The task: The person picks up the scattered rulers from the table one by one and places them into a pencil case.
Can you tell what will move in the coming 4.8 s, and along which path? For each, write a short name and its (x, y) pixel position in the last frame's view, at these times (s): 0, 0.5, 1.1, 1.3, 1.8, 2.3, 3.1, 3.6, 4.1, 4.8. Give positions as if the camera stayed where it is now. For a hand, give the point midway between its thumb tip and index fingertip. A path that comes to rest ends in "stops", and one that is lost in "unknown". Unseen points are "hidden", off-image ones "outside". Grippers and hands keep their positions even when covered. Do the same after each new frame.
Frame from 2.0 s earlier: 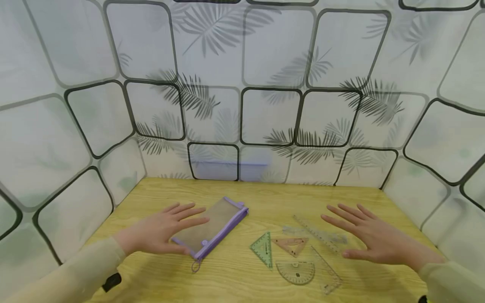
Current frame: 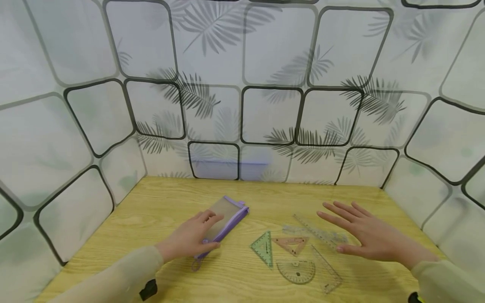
mesh pencil case with purple trim: (211, 227) (211, 227) (211, 227) (211, 226) (210, 224) (207, 226) (205, 228) (204, 230) (199, 235) (195, 239)
left hand: (222, 229) (222, 234) (218, 237) (215, 236) (208, 234) (199, 235) (192, 239) (188, 239) (182, 245) (181, 252)
right hand: (327, 230) (328, 230) (324, 230) (323, 229) (322, 228) (321, 228) (320, 229) (317, 225) (315, 225) (312, 229)

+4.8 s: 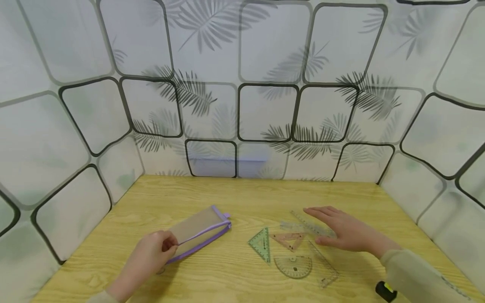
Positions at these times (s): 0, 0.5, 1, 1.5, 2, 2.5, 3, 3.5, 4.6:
mesh pencil case with purple trim: (192, 235) (191, 237) (189, 240) (187, 241) (187, 240) (186, 242) (185, 244) (185, 246) (189, 249)
left hand: (178, 248) (181, 250) (183, 253) (185, 251) (187, 250) (189, 249) (191, 250) (192, 250) (195, 251)
right hand: (308, 224) (306, 221) (307, 220) (305, 217) (305, 214) (304, 214) (304, 218) stops

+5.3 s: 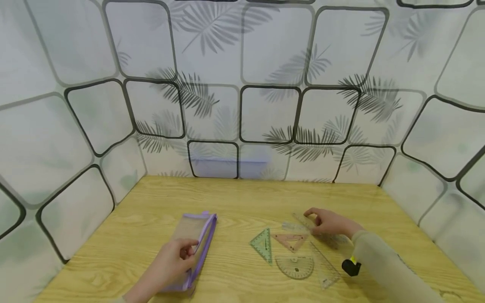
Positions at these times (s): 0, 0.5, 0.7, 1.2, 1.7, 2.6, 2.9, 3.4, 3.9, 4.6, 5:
mesh pencil case with purple trim: (189, 250) (189, 251) (189, 251) (190, 251) (190, 251) (191, 252) (193, 252) (195, 253) (196, 252) stops
clear straight ruler: (314, 231) (315, 231) (315, 232) (315, 231) (314, 232) (314, 232) (312, 231) (303, 232) (295, 233) (280, 239) (273, 243)
right hand: (306, 223) (305, 223) (305, 223) (308, 225) (309, 223) (309, 222) (307, 219) (298, 218) (290, 220) (275, 225) (269, 229)

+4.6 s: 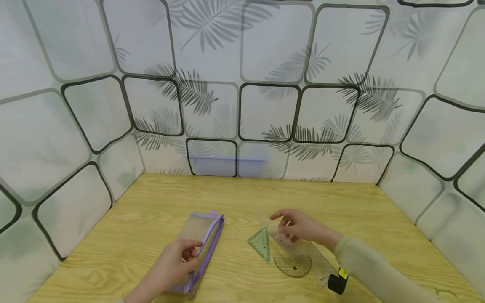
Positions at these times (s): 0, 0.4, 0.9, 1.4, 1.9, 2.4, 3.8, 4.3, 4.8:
mesh pencil case with purple trim: (196, 250) (197, 250) (199, 250) (200, 251) (203, 252) (208, 254) stops
clear straight ruler: (278, 237) (271, 241) (264, 245) (255, 247) (247, 248) (240, 251) hidden hidden hidden
left hand: (199, 253) (201, 254) (203, 254) (204, 254) (207, 255) (211, 257) (215, 257) stops
right hand: (273, 223) (267, 227) (260, 234) (250, 237) (245, 238) (238, 238) (225, 242) stops

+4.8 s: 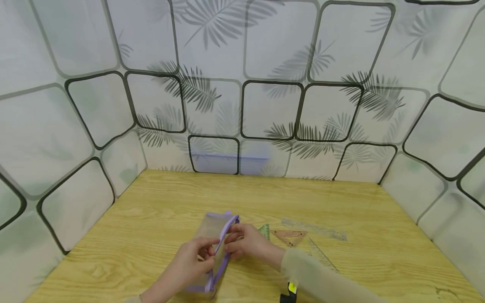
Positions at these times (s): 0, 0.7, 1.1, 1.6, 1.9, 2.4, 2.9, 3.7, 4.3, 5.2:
right hand: (225, 240) (229, 240) (234, 238) (241, 238) (249, 237) (258, 235) (264, 237) (277, 232) (290, 225) (300, 220)

